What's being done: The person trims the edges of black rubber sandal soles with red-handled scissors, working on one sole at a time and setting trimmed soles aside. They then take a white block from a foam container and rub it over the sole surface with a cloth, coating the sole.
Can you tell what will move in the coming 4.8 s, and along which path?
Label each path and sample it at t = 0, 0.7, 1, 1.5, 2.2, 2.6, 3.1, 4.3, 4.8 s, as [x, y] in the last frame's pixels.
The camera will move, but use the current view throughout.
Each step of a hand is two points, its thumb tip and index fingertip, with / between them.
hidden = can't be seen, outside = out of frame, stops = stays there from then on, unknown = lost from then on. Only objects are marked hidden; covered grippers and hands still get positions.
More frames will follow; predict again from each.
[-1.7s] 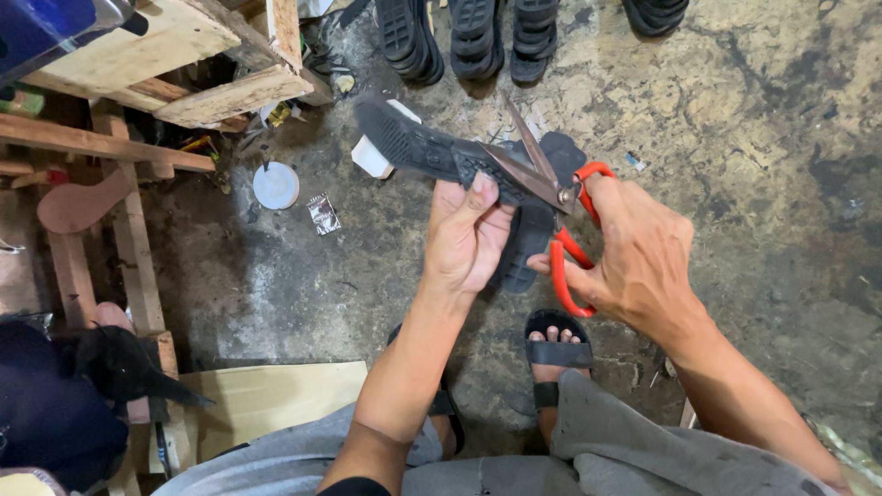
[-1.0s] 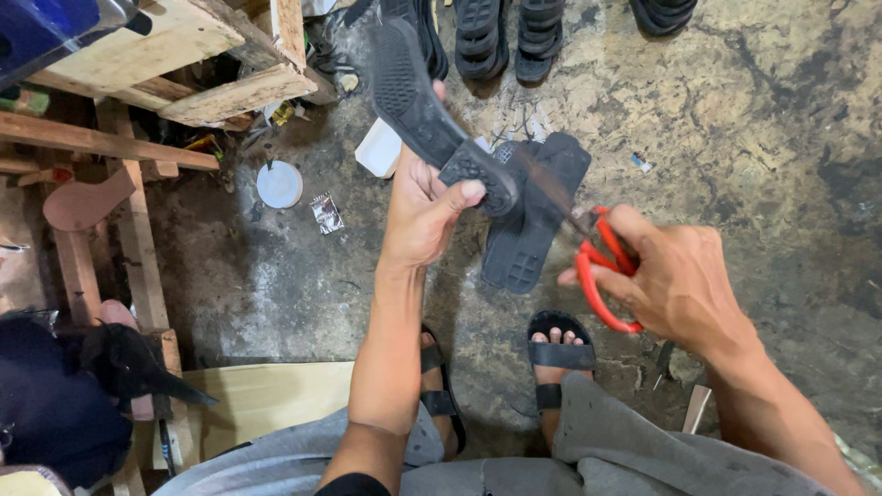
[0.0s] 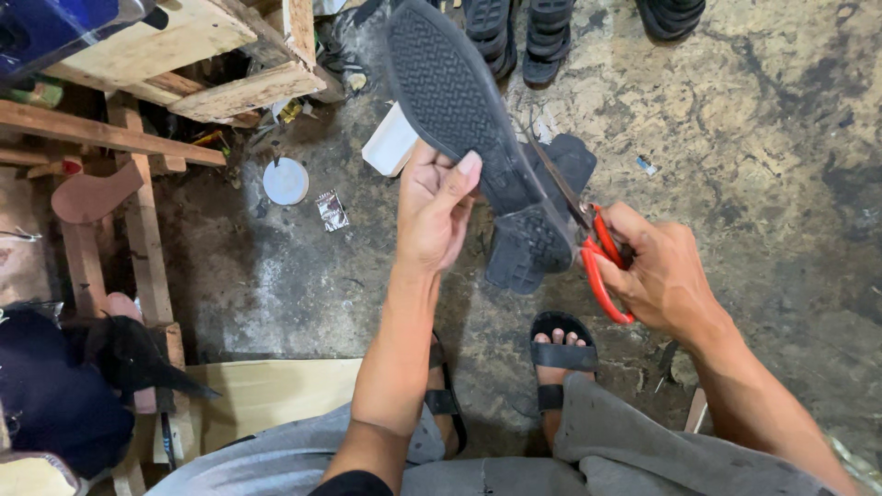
red-handled scissors: [586, 225] [584, 213] [584, 213] [604, 212] [603, 215] [591, 213] [596, 212] [712, 186] [713, 195]
black rubber sole: [480, 138] [488, 157] [487, 157] [491, 152] [487, 156] [504, 170] [506, 183] [577, 227] [635, 232]
small pile of black rubber soles: [554, 186] [554, 186] [554, 186] [554, 186] [554, 186] [554, 186] [554, 186] [530, 200] [598, 212]
left hand: [479, 163]/[467, 117] [506, 180]/[487, 135] [506, 184]/[492, 139] [509, 187]/[497, 136] [493, 182]/[481, 129] [510, 188]/[496, 130] [511, 195]/[503, 137] [537, 228]/[482, 189] [605, 277]/[587, 222]
right hand: [581, 250]/[610, 244] [565, 247]/[604, 218] [573, 253]/[616, 230] [581, 240]/[623, 232] [584, 251]/[626, 231] [570, 253]/[610, 218] [574, 249]/[624, 233] [693, 206]/[727, 210] [615, 247]/[621, 219]

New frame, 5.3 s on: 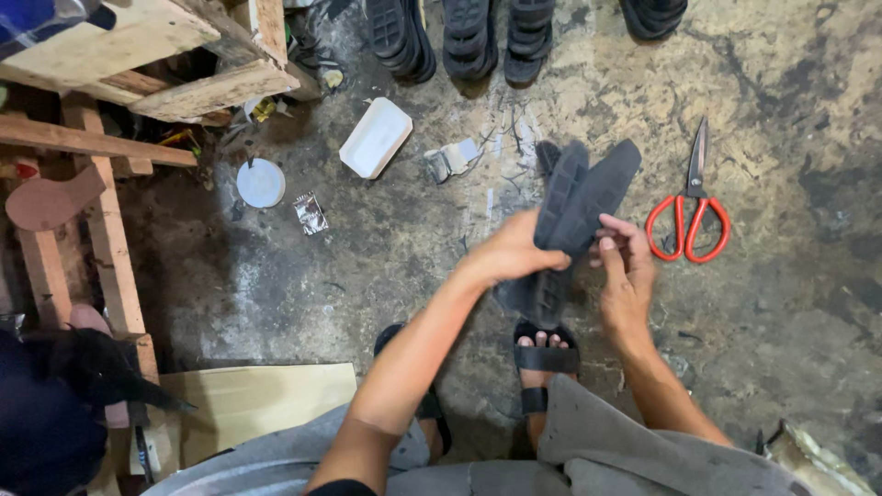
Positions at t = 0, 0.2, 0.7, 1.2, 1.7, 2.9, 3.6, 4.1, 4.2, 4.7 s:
black rubber sole: [590, 204] [548, 186] [524, 222] stops
small pile of black rubber soles: [554, 214] [527, 168] [496, 210] stops
small worn brush applicator: [452, 160] [452, 160] [452, 160] [465, 155] [590, 151] [498, 168] [506, 163] stops
beige cardboard sheet: [259, 405] [259, 405] [259, 405] [259, 405] [259, 405] [259, 405] [272, 417] [282, 441] [285, 431] [266, 393]
left hand: [561, 262]/[563, 223] [522, 219]/[503, 165] [442, 235]/[434, 197] [356, 245]/[349, 224] [443, 288]/[437, 263] [315, 362]/[321, 360] [292, 409]/[292, 410] [311, 442]/[302, 440] [311, 435]/[298, 440] [286, 392]/[281, 397]
right hand: [605, 237]/[604, 216] [605, 216]/[608, 198] [494, 163]/[489, 145] [471, 164]/[474, 146] [592, 133]/[600, 109] [499, 174]/[502, 146] [520, 158]/[522, 128] [528, 153]/[530, 126] stops

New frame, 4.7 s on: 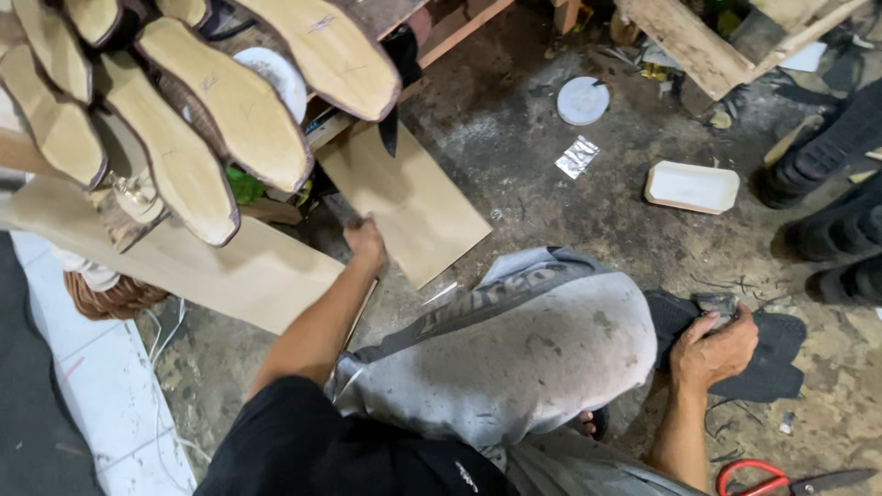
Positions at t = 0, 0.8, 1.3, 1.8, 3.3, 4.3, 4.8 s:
white rectangular tray: [692, 186] [692, 186] [692, 186] [692, 186] [738, 236] [794, 232] [794, 232]
small worn brush applicator: [715, 306] [718, 367] [672, 446] stops
white plastic jug: hidden hidden outside outside [772, 301] [788, 305] [788, 294]
white jug cap: hidden hidden hidden hidden [772, 260] [778, 250] [776, 238]
beige cardboard sheet: [404, 200] [411, 182] stops
left hand: [370, 204]/[360, 201] [542, 229]/[560, 222] [623, 267]/[639, 275] [651, 281]/[665, 292] [676, 238]/[711, 195] [766, 256]/[798, 245] [771, 250]/[782, 230]
right hand: [714, 314]/[742, 304] [691, 361]/[707, 362] [621, 469]/[658, 492] outside [718, 302]/[779, 293] [726, 315]/[811, 314] [724, 306]/[804, 300]

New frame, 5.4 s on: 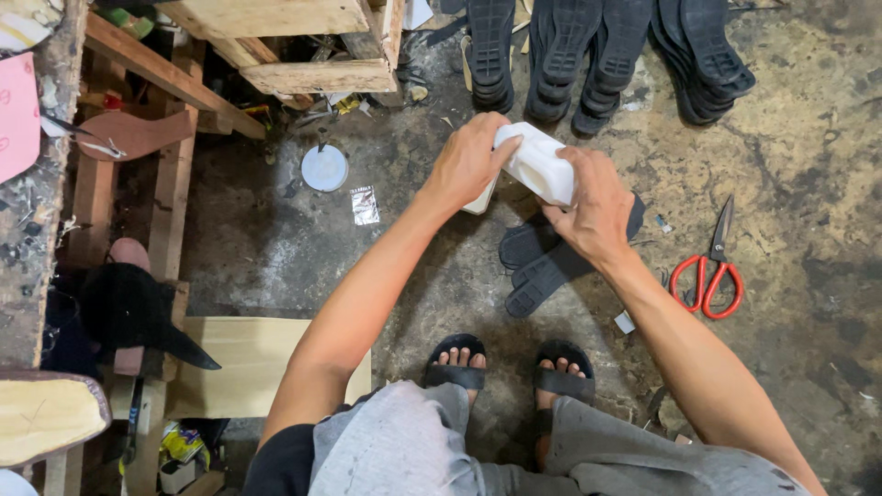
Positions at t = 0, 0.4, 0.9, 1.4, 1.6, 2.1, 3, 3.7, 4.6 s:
white plastic jug: [540, 164] [537, 165] [567, 171] [564, 173] [565, 173] [563, 175] [562, 175] [537, 176] [547, 195]
white jug cap: [502, 135] [476, 152] [451, 169] [444, 158] [444, 155] [456, 154] [467, 157] [494, 163] [502, 167]
left hand: [515, 141]/[506, 128] [493, 119]/[470, 148] [450, 148]/[451, 159] [449, 148]/[449, 138] [454, 148]/[448, 134] [463, 148]/[455, 136] [477, 156]/[466, 138] [493, 176]/[507, 151] [506, 188]/[523, 150]
right hand: [546, 200]/[562, 154] [541, 212]/[539, 159] [550, 205]/[524, 163] [546, 200]/[515, 172] [545, 200]/[514, 172] [545, 203]/[513, 176] [545, 203]/[509, 178] [549, 205]/[549, 160] [548, 222]/[572, 162]

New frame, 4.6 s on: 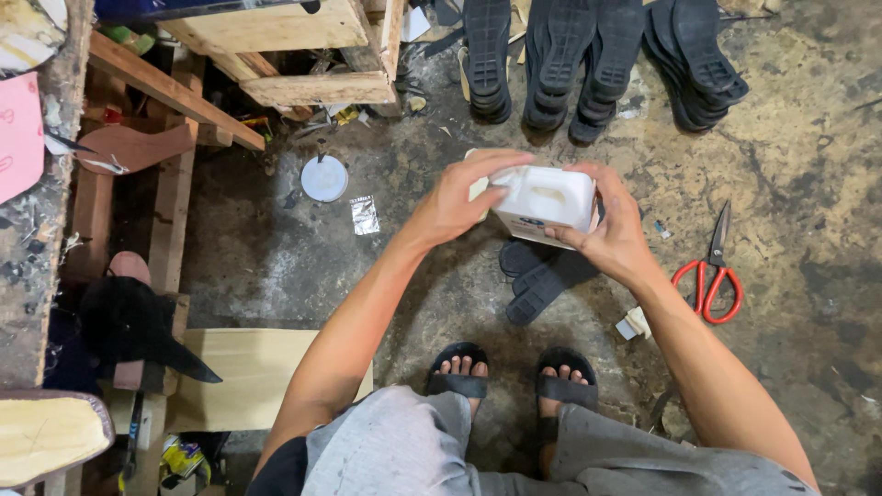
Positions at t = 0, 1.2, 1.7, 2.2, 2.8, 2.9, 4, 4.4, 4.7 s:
white rectangular tray: [480, 182] [480, 182] [480, 182] [480, 182] [480, 182] [480, 182] [509, 181] [627, 163] [689, 162]
small worn brush applicator: [634, 324] [634, 324] [634, 324] [634, 324] [634, 324] [634, 324] [704, 240] [737, 212] [746, 186]
white plastic jug: [546, 203] [587, 286] outside outside hidden hidden hidden hidden hidden
white jug cap: [502, 176] [587, 238] outside hidden hidden hidden hidden hidden hidden
left hand: [506, 196]/[522, 159] [509, 242]/[545, 192] [537, 260]/[578, 257] [499, 323]/[536, 325] [572, 291]/[604, 249] [576, 302]/[601, 241] [494, 211]/[459, 162] [583, 202]/[570, 137] [636, 197]/[647, 132]
right hand: [548, 230]/[570, 170] [598, 322]/[656, 282] outside outside [729, 269]/[728, 245] [669, 250]/[668, 229] [686, 248]/[685, 222] [725, 214]/[721, 201] [724, 184]/[723, 172]

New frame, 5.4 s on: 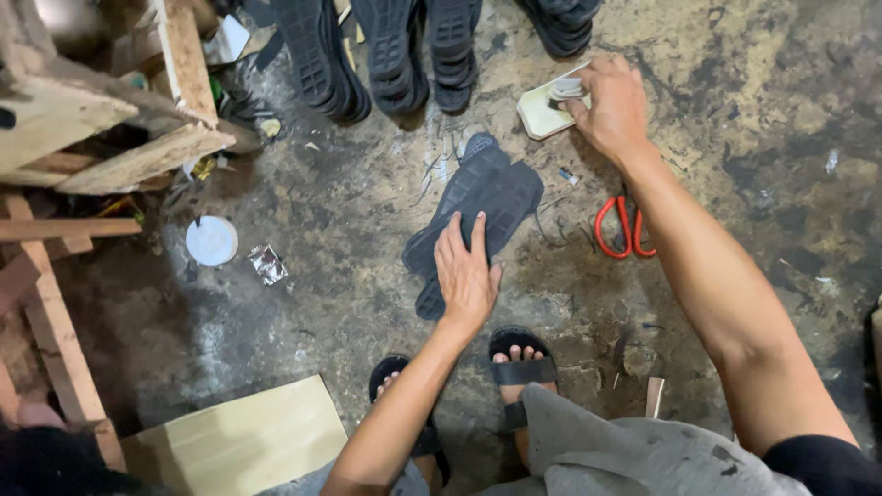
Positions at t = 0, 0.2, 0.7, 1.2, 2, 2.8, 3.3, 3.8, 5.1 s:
black rubber sole: [489, 227] [484, 217] [466, 228] [452, 253] [462, 238] [480, 241] [474, 250] [463, 232] [483, 243]
small worn brush applicator: [568, 91] [565, 91] [567, 91] [570, 86] [576, 88] [521, 149] [522, 125] [571, 87] [538, 98]
left hand: [498, 261]/[481, 210] [484, 251]/[467, 202] [465, 215]/[449, 182] [412, 205]/[433, 169] [431, 201]/[463, 159] [477, 266]/[472, 140] [470, 266]/[476, 146] [460, 247]/[458, 160] [475, 269]/[477, 159]
right hand: [561, 105]/[564, 81] [556, 104]/[561, 81] [558, 101]/[561, 76] [559, 99]/[567, 77] [565, 92]/[575, 69] [508, 178]/[517, 161] [544, 133]/[549, 111] [566, 93]/[578, 78] [531, 123]/[548, 99]

